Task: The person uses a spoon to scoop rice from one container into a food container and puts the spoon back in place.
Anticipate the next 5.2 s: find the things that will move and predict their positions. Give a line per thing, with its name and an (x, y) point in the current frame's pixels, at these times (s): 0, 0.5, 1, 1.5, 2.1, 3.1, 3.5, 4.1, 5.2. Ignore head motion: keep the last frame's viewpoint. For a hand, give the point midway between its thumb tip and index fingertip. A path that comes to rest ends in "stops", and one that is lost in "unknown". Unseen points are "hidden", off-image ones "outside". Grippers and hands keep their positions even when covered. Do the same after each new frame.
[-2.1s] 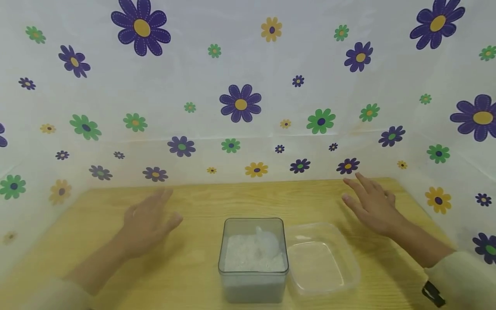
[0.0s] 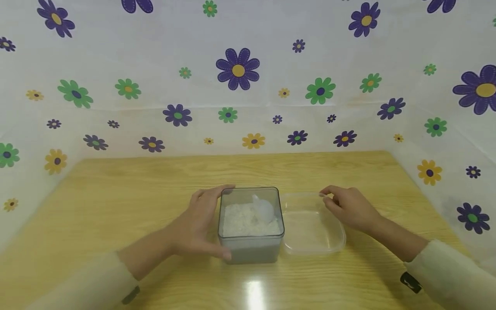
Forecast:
gray square rice container: (251, 225) (248, 219) (245, 216) (240, 209) stops
clear shallow food container: (312, 224) (308, 220) (303, 214) (297, 214) (284, 233) stops
left hand: (227, 214) (227, 211) (224, 212) (221, 205) (223, 207) stops
right hand: (309, 195) (306, 191) (301, 183) (296, 182) (292, 173) (231, 177) (234, 181) (237, 183) (246, 178)

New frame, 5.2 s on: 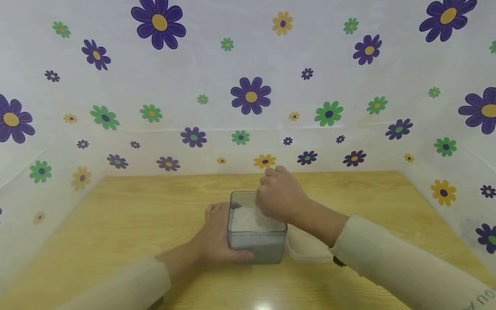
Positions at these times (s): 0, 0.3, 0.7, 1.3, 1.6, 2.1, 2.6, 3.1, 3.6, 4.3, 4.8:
translucent plastic scoop: hidden hidden (266, 213) (266, 213) (266, 212) (263, 211) (262, 209) (260, 209) (265, 202) (293, 197) (315, 199)
right hand: (259, 194) (262, 191) (261, 192) (269, 194) (273, 194) (276, 197) (277, 199) (277, 201) (285, 193) (306, 191) (326, 194)

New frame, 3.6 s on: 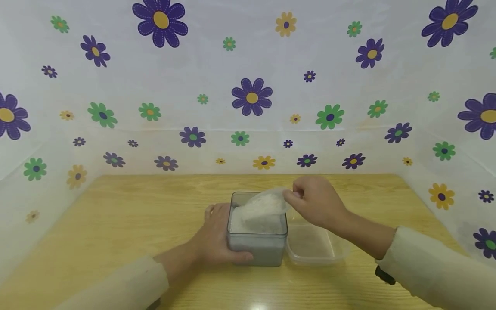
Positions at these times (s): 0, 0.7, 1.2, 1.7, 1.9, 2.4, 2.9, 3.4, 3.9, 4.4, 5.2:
translucent plastic scoop: (265, 204) (293, 199) (315, 201) (320, 210) (320, 213) (317, 216) (320, 215) (320, 184) (284, 194) (265, 216) (261, 220)
right hand: (285, 195) (306, 194) (326, 197) (331, 205) (330, 208) (329, 207) (330, 205) (335, 181) (300, 184) (273, 203) (268, 210)

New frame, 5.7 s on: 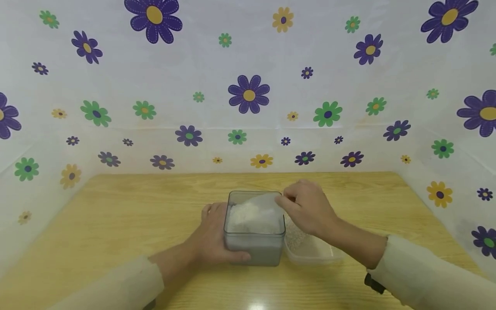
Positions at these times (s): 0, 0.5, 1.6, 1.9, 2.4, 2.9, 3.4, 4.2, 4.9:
translucent plastic scoop: (260, 210) (278, 198) (347, 207) (348, 210) (349, 209) (336, 194) (284, 198) (263, 216) (259, 219)
right hand: (277, 201) (296, 191) (359, 203) (362, 204) (361, 202) (349, 187) (301, 184) (270, 201) (269, 208)

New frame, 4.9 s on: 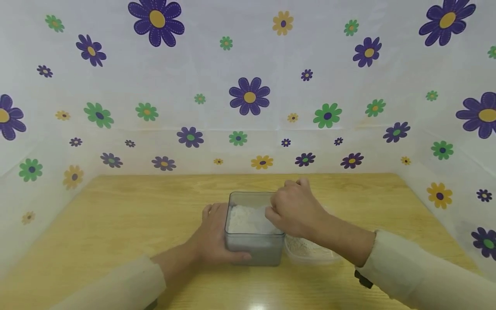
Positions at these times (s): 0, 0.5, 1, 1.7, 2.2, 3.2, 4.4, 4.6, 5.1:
translucent plastic scoop: (260, 220) (260, 219) (258, 211) (286, 200) (320, 207) (330, 228) (257, 205) (250, 207) (248, 216)
right hand: (269, 208) (271, 209) (274, 203) (301, 196) (333, 202) (335, 212) (267, 192) (259, 194) (253, 203)

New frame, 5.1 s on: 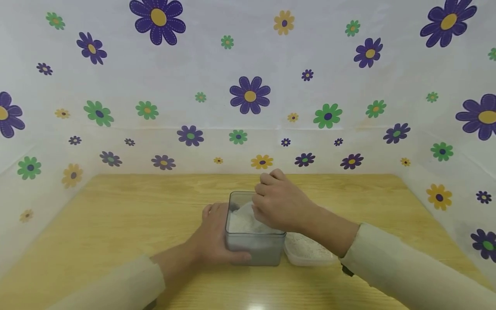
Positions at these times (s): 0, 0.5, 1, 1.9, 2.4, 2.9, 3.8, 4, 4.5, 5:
translucent plastic scoop: (247, 215) (248, 215) (252, 212) (262, 202) (282, 193) (322, 194) (352, 232) (355, 230) (346, 218) (299, 195)
right hand: (252, 202) (256, 203) (264, 200) (278, 195) (298, 189) (335, 191) (360, 217) (361, 215) (353, 202) (313, 183)

